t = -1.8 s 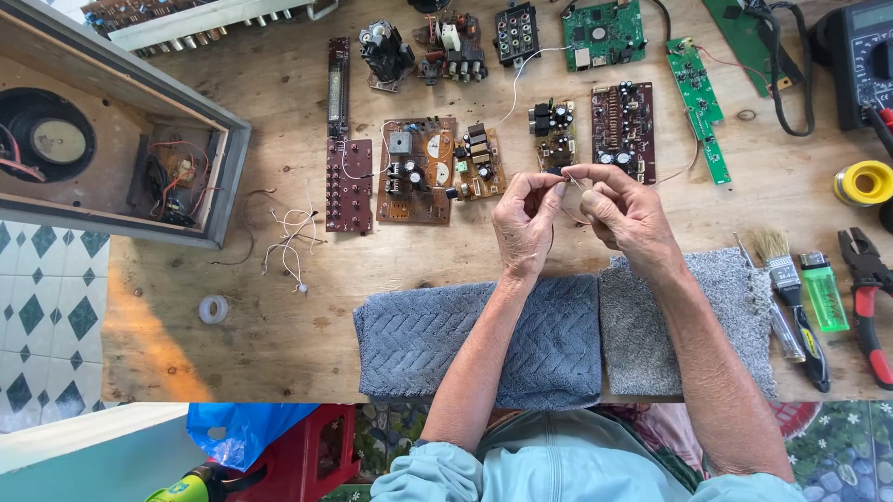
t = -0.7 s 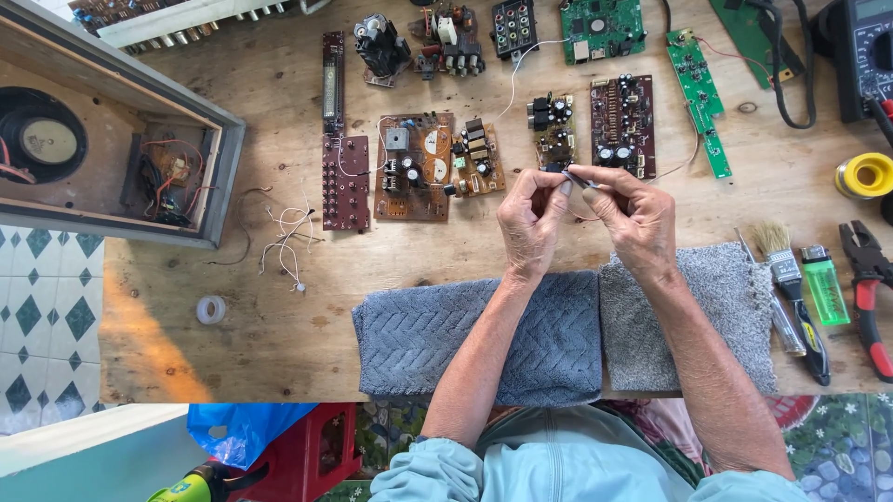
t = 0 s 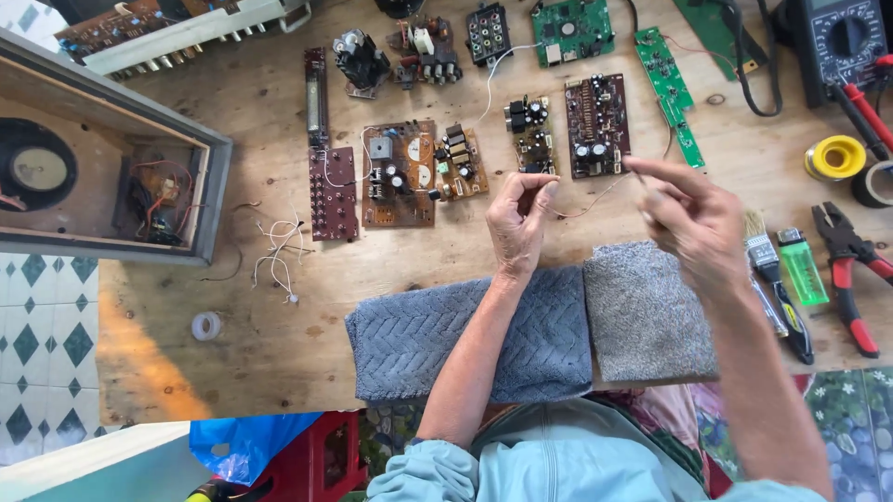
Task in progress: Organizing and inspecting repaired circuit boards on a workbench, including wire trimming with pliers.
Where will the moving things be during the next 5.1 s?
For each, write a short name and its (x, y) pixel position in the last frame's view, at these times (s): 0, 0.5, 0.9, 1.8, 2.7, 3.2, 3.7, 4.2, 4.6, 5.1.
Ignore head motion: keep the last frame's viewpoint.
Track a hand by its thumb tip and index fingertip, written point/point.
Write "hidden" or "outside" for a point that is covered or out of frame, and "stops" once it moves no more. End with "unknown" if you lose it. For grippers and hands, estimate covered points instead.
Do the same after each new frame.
small pointed knife blade: (642, 180) (829, 404) (779, 332) (635, 129) (539, 254) (533, 296) (461, 281) (325, 289) (429, 254) (558, 211)
thin orange-brown wire piece: hidden hidden hidden (529, 235) (501, 237) (508, 296) (487, 219) (363, 229) (351, 259) (351, 259)
long thin reddish wire: (583, 211) (583, 211) (583, 211) (583, 211) (583, 211) (583, 211) (583, 211) (583, 211) (583, 211) (536, 209)
left hand: (555, 184)/(552, 180) (568, 186)/(568, 185) (565, 188)/(566, 188) (482, 177)/(489, 171) (459, 172)/(469, 172) (458, 166)/(471, 157) (506, 169)/(506, 163) (503, 175)/(517, 168) (467, 165)/(473, 154) (505, 173)/(506, 166)
right hand: (644, 194)/(633, 163) (834, 418)/(815, 394) (868, 417)/(858, 390) (639, 141)/(627, 117) (543, 254)/(538, 246) (538, 293)/(537, 285) (459, 287)/(448, 275) (340, 278)/(348, 280) (440, 256)/(423, 232) (559, 225)/(560, 211)

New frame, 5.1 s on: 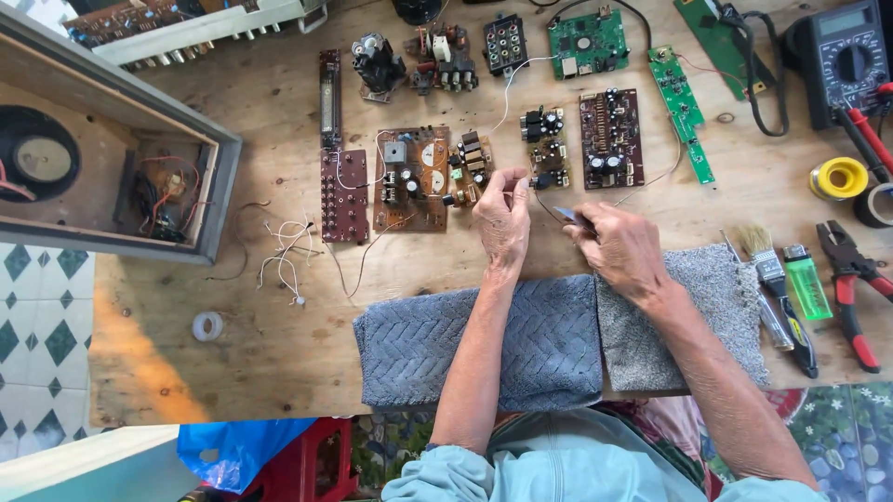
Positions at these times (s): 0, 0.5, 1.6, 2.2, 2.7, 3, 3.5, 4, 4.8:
small pointed knife blade: (572, 218) (558, 220) (686, 143) (641, 148) (639, 152) (669, 136) (652, 141) (619, 162) (617, 155)
long thin reddish wire: (553, 215) (539, 211) (577, 228) (583, 231) (575, 230) (574, 230) (581, 230) stops
left hand: (523, 179)/(525, 172) (513, 178)/(520, 169) (540, 193)/(534, 177) (545, 193)/(541, 176) (543, 192)/(538, 176) (546, 190)/(537, 174) (543, 183)/(536, 173) (548, 189)/(542, 171) (549, 185)/(546, 167)
right hand: (573, 232)/(574, 218) (558, 228)/(558, 217) (661, 154)/(667, 143) (632, 171)/(648, 142) (631, 169)/(641, 138) (651, 157)/(661, 131) (646, 152)/(648, 142) (610, 176)/(615, 148) (614, 165)/(617, 148)

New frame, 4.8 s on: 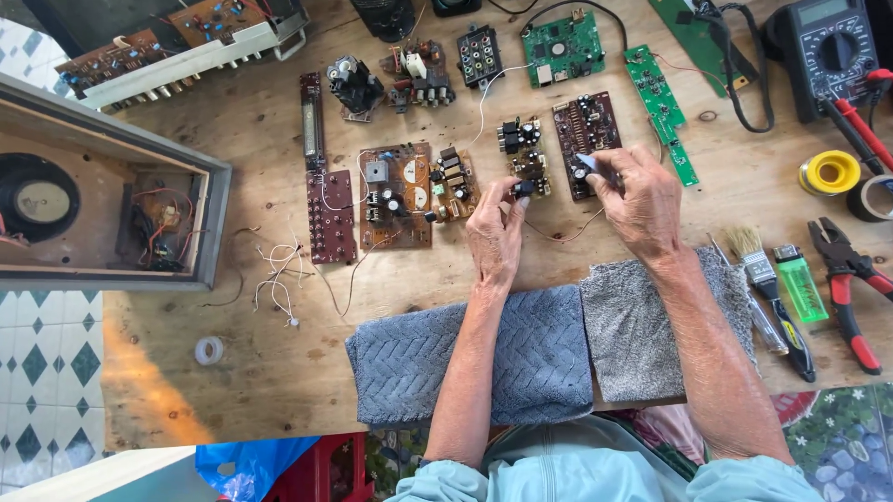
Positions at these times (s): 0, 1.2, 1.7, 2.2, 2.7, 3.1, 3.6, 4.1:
small pointed knife blade: (593, 165) (551, 191) (555, 191) (548, 204) (555, 199) (551, 200) (527, 199) (569, 153)
long thin reddish wire: (567, 238) (535, 242) (536, 243) (547, 245) (551, 251) (551, 253) (538, 240) (578, 234)
small olive circuit board with black components: (523, 158) (535, 159) (536, 159) (534, 174) (535, 176) (530, 173) (523, 164) (520, 162)
left hand: (527, 198)/(522, 180) (515, 208)/(505, 178) (517, 201)/(511, 185) (523, 197)/(508, 177) (519, 205)/(516, 186) (511, 204)/(512, 186) (500, 198)/(495, 172) (501, 198)/(497, 177)
right hand: (591, 174)/(592, 158) (539, 197)/(540, 180) (540, 197)/(542, 181) (537, 213)/(535, 195) (544, 212)/(539, 195) (540, 209)/(536, 191) (524, 207)/(519, 188) (557, 170)/(557, 147)

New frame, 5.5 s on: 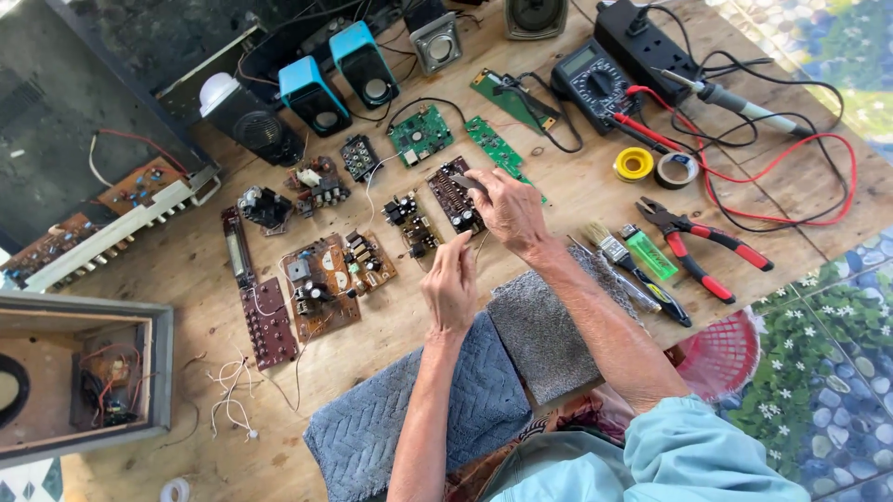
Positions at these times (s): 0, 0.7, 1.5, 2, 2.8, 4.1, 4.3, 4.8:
left hand: (467, 250)/(471, 236) (486, 223)/(492, 224) (499, 233)/(498, 237) (496, 238)/(499, 245) (481, 225)/(489, 233) (474, 227)/(481, 235) (475, 228)/(480, 235) (469, 230)/(472, 237)
right hand: (472, 191)/(465, 175) (481, 180)/(478, 163) (478, 177)/(476, 160) (471, 186)/(466, 169) (467, 191)/(462, 177) (464, 194)/(457, 180) stops

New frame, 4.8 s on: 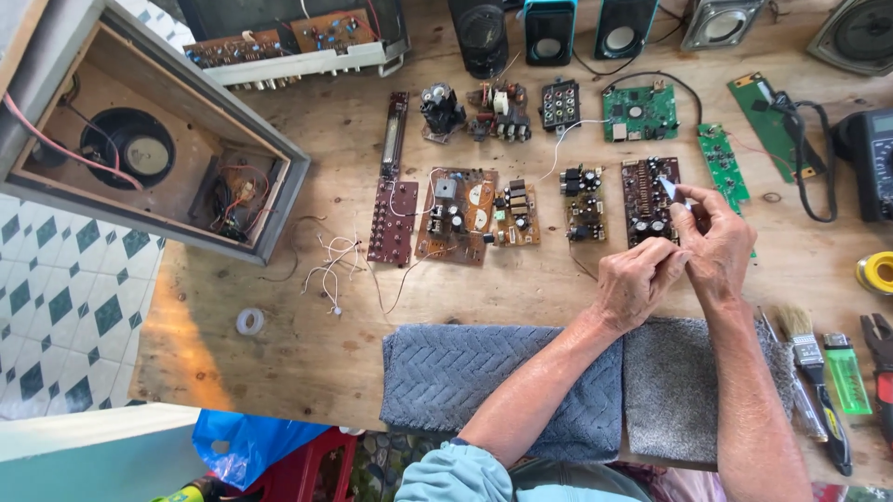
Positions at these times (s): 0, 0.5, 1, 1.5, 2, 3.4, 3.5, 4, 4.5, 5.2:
small pointed knife blade: (671, 191) (669, 192) (670, 190) (670, 190) (700, 184) (671, 190) (673, 192) stops
right hand: (677, 205)/(677, 190) (676, 206)/(674, 192) (676, 205)/(675, 191) (677, 203)/(674, 191) (704, 197)/(704, 182) (676, 202)/(680, 187) stops

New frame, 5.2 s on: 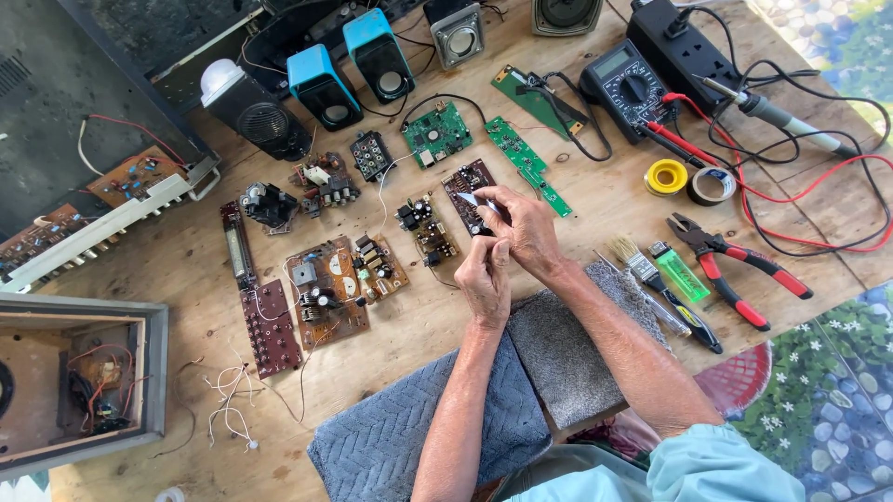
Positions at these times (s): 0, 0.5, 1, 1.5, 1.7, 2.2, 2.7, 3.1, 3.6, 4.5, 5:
small pointed knife blade: (474, 199) (476, 201) (475, 204) (507, 177) (504, 181) (503, 191) (513, 187) (512, 188) (479, 212) (443, 288) (440, 284)
left hand: (502, 238)/(506, 249) (494, 243)/(504, 249) (487, 244)/(500, 250) (543, 271)/(523, 280) (540, 270)/(520, 279) (546, 284)/(529, 288) (471, 257)/(477, 239) (394, 272)/(411, 259) (369, 267)/(379, 260) (351, 284)/(357, 270) (356, 279)/(362, 266)
right hand: (478, 206)/(475, 193) (480, 206)/(475, 194) (479, 211)/(473, 197) (511, 186)/(506, 173) (503, 190)/(503, 176) (495, 199)/(496, 195) (509, 197)/(507, 192) (508, 198)/(508, 193) (478, 225)/(474, 211) (451, 293)/(448, 280) (445, 292)/(439, 282)

